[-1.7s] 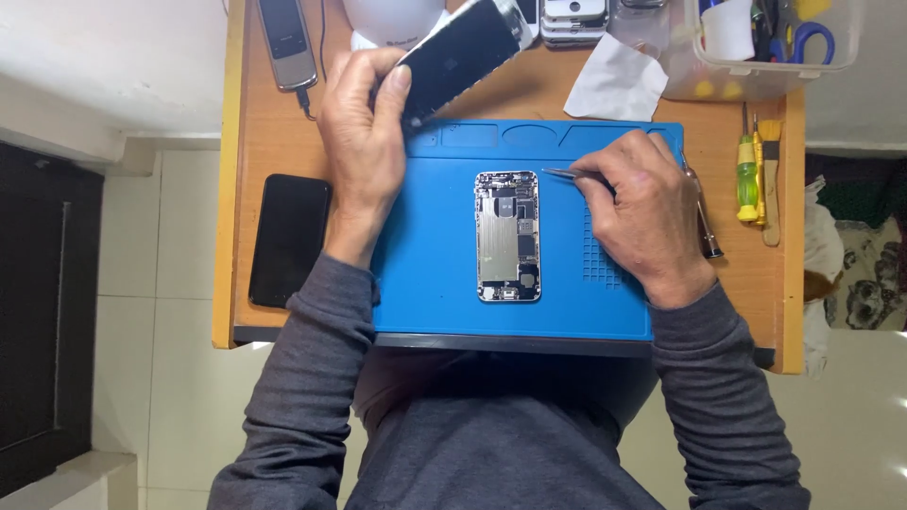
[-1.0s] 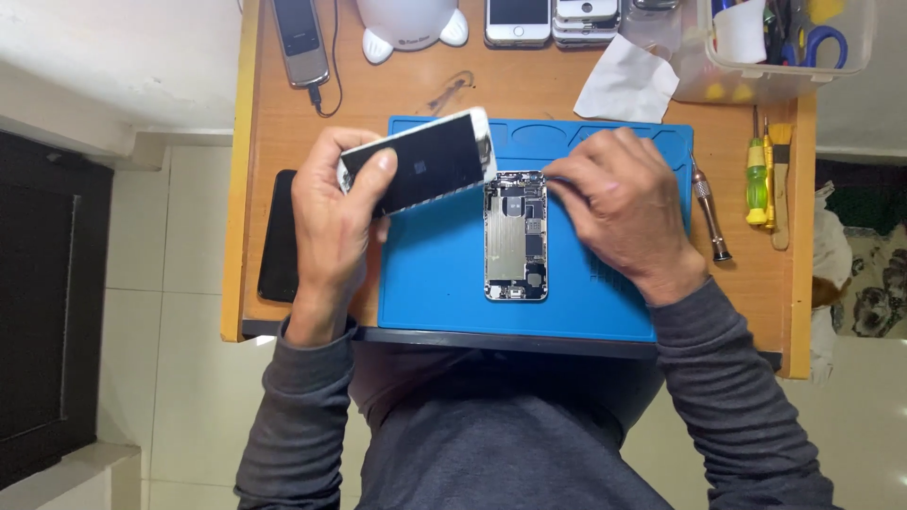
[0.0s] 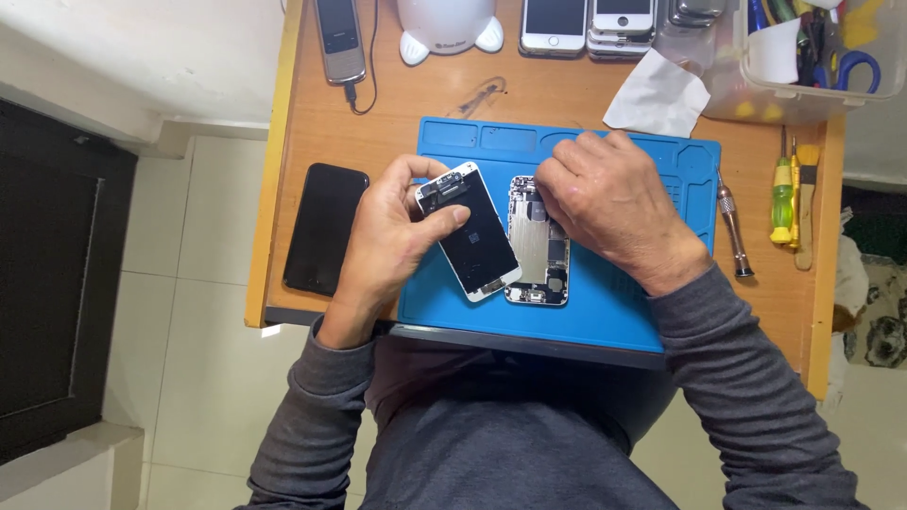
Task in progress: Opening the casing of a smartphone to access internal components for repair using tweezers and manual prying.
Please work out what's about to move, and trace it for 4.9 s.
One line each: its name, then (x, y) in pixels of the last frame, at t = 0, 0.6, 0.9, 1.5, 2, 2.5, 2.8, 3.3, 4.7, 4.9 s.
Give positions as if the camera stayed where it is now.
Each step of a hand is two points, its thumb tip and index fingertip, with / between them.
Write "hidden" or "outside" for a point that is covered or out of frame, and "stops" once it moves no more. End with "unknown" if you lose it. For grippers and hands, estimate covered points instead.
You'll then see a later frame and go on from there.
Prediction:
white-framed phone screen assembly: (469, 234) (474, 237) (484, 244) (499, 248) (497, 225) (527, 109) (533, 109) (536, 104) (531, 92) (532, 92)
left hand: (466, 214)/(451, 175) (475, 207)/(467, 174) (492, 214)/(484, 182) (508, 220)/(506, 190) (509, 191)/(504, 156) (553, 66)/(561, 63) (558, 77)/(578, 69) (557, 92)/(574, 75) (539, 113)/(539, 72) (538, 114)/(540, 74)
right hand: (543, 179)/(557, 187) (547, 177)/(560, 179) (534, 180)/(542, 186) (525, 172)/(523, 172) (554, 151)/(548, 150) (666, 99)/(654, 103) (650, 107)/(639, 110) (616, 127)/(612, 122) (599, 111)/(587, 85) (582, 117)/(576, 87)

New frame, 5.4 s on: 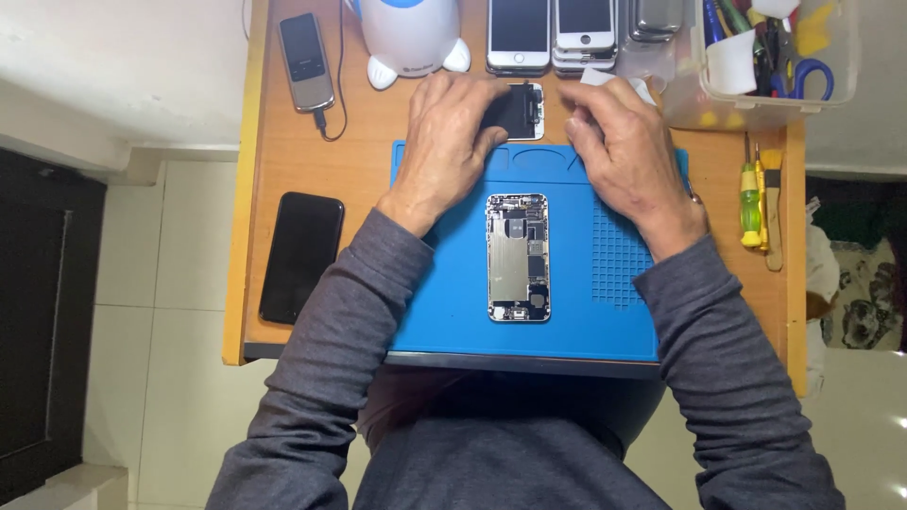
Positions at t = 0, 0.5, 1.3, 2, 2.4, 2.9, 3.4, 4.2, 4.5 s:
white-framed phone screen assembly: (499, 112) (500, 115) (500, 116) (496, 125) (499, 118) (506, 116) (516, 114) (461, 81) (449, 104)
left hand: (504, 133)/(504, 90) (501, 137)/(511, 83) (508, 144)/(512, 79) (513, 152)/(511, 80) (507, 150)/(510, 75) (502, 147)/(517, 75) (497, 145)/(520, 79) (465, 88)/(472, 77) (443, 79)/(441, 60)
right hand: (575, 118)/(562, 86) (564, 123)/(565, 121) (553, 170)/(566, 139) (534, 270)/(536, 224) (548, 115)/(553, 122) (537, 117)/(551, 120) (543, 121)/(549, 115) (557, 123)/(553, 124) (518, 135)/(523, 133)

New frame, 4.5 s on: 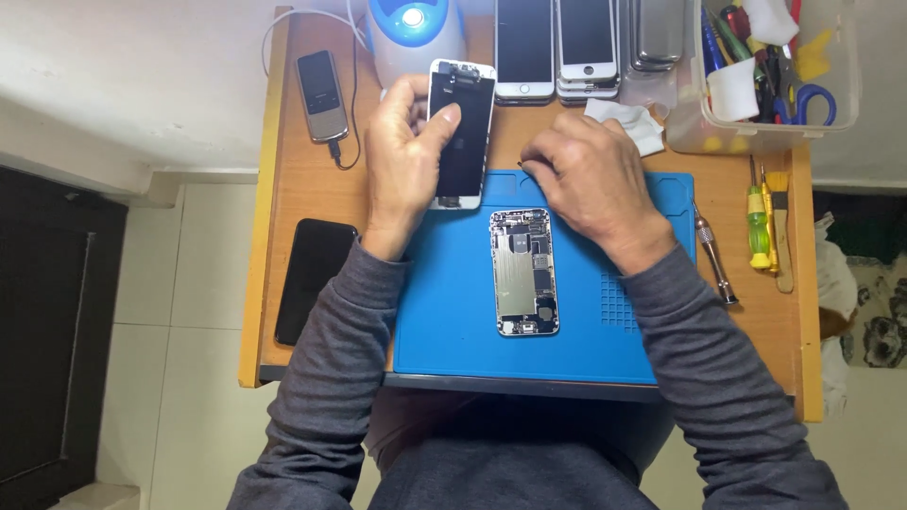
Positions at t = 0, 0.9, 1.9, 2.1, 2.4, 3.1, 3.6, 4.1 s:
white-framed phone screen assembly: (459, 136) (489, 180) (487, 191) stops
left hand: (453, 113)/(451, 95) (482, 146)/(473, 86) (508, 137)/(511, 130) (513, 140)/(513, 137) (507, 132)/(514, 140) (519, 138)/(523, 135) (521, 147)/(523, 143) (512, 147)/(513, 145)
right hand: (526, 162)/(531, 160) (561, 128)/(560, 124) (536, 145)/(544, 109) (532, 149)/(536, 111) (541, 131)/(540, 104) (542, 137)/(545, 127) (535, 144)/(532, 121) (549, 135)/(542, 118)

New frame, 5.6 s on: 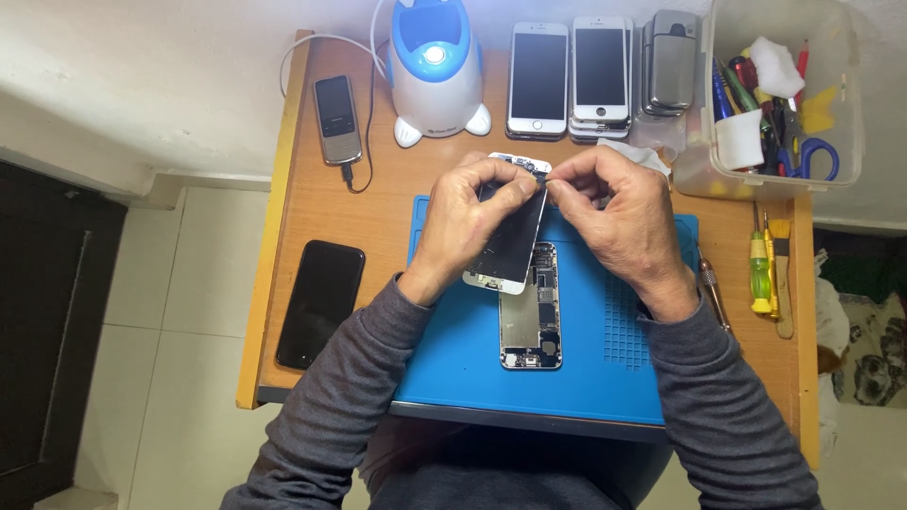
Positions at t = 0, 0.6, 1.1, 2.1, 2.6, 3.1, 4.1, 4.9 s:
white-framed phone screen assembly: (507, 227) (506, 228) (508, 228) (534, 242) (534, 247) (533, 250) (531, 257) (537, 262)
left hand: (532, 185)/(533, 179) (527, 188)/(527, 183) (529, 190)/(532, 185) (520, 188)/(528, 167) (524, 197)/(535, 177) (529, 198)/(538, 179) (527, 201)/(536, 186) (522, 206)/(533, 187)
right hand: (550, 181)/(553, 178) (556, 180)/(554, 172) (548, 188)/(549, 183) (554, 184)/(553, 182) (555, 190)/(550, 187) (554, 193)/(547, 192) (549, 194)/(541, 184) (543, 204)/(545, 208)

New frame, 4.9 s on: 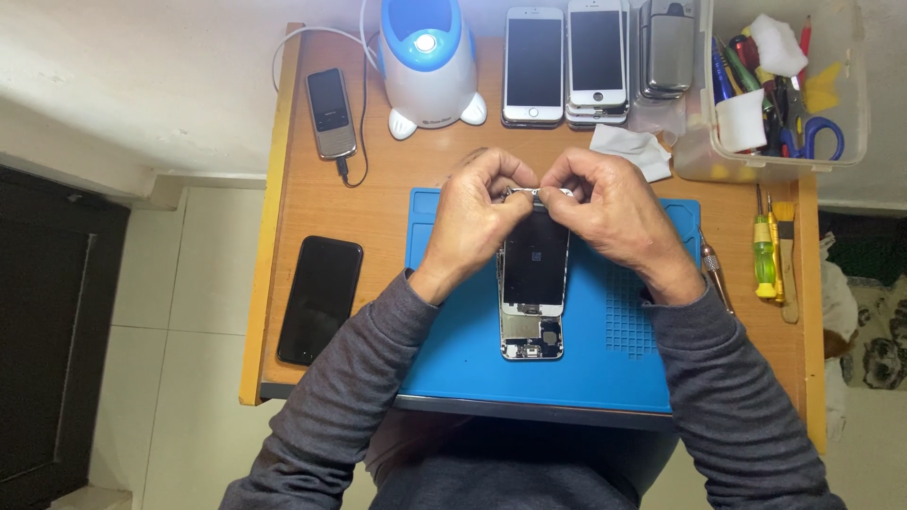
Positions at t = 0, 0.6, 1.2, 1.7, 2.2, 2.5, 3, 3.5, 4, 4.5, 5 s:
white-framed phone screen assembly: (536, 252) (531, 254) (527, 255) (529, 255) (530, 248) (540, 244) (543, 246) (541, 246) (542, 253) (546, 228) (543, 228)
left hand: (519, 195)/(529, 176) (520, 199)/(525, 178) (522, 200)/(526, 179) (521, 199)/(527, 175) (523, 194)/(521, 175) (524, 189)/(522, 172) (528, 194)/(532, 189) (528, 191)/(529, 187) (535, 196)/(535, 193) (544, 203)/(548, 161) (529, 197)/(532, 163)
right hand: (540, 193)/(542, 197) (540, 193)/(537, 195) (542, 193)/(532, 193) (544, 199)/(536, 194) (550, 186)/(536, 180) (558, 186)/(542, 171) (558, 189)/(540, 174) (545, 194)/(542, 179) (545, 205)/(543, 195) (557, 172)/(559, 156) (564, 192)/(550, 154)

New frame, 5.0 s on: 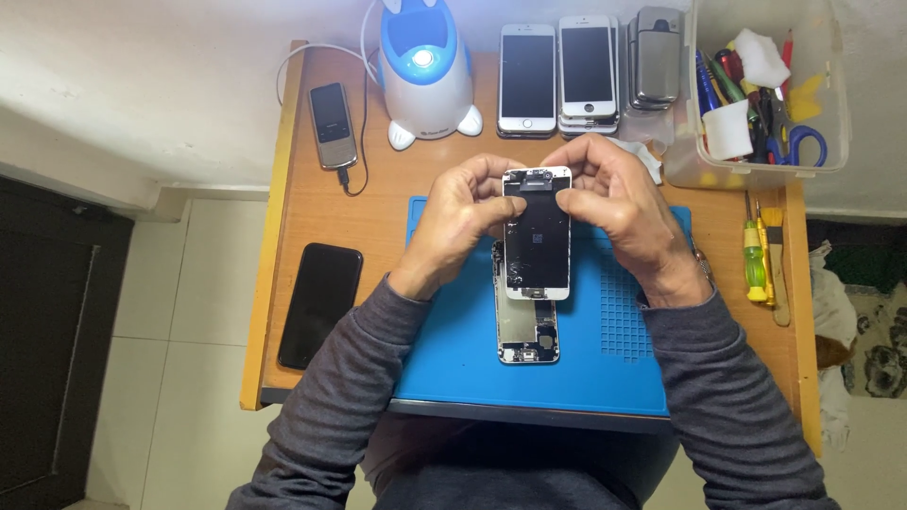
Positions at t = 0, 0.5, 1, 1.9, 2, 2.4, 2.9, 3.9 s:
white-framed phone screen assembly: (537, 234) (535, 237) (524, 201) (407, 123) (408, 124) (426, 131) (480, 155) (519, 174)
left hand: (524, 204)/(527, 171) (523, 201)/(526, 172) (513, 179)/(515, 150) (374, 110)/(373, 92) (375, 109)/(379, 97) (400, 119)/(405, 107) (471, 136)/(479, 132) (512, 151)/(521, 146)
right hand: (557, 198)/(543, 162) (550, 200)/(541, 166) (556, 171)/(561, 139) (590, 151)/(582, 153) (569, 170)/(555, 164) (537, 181)/(485, 163) (622, 170)/(616, 169) (670, 352)/(665, 342)

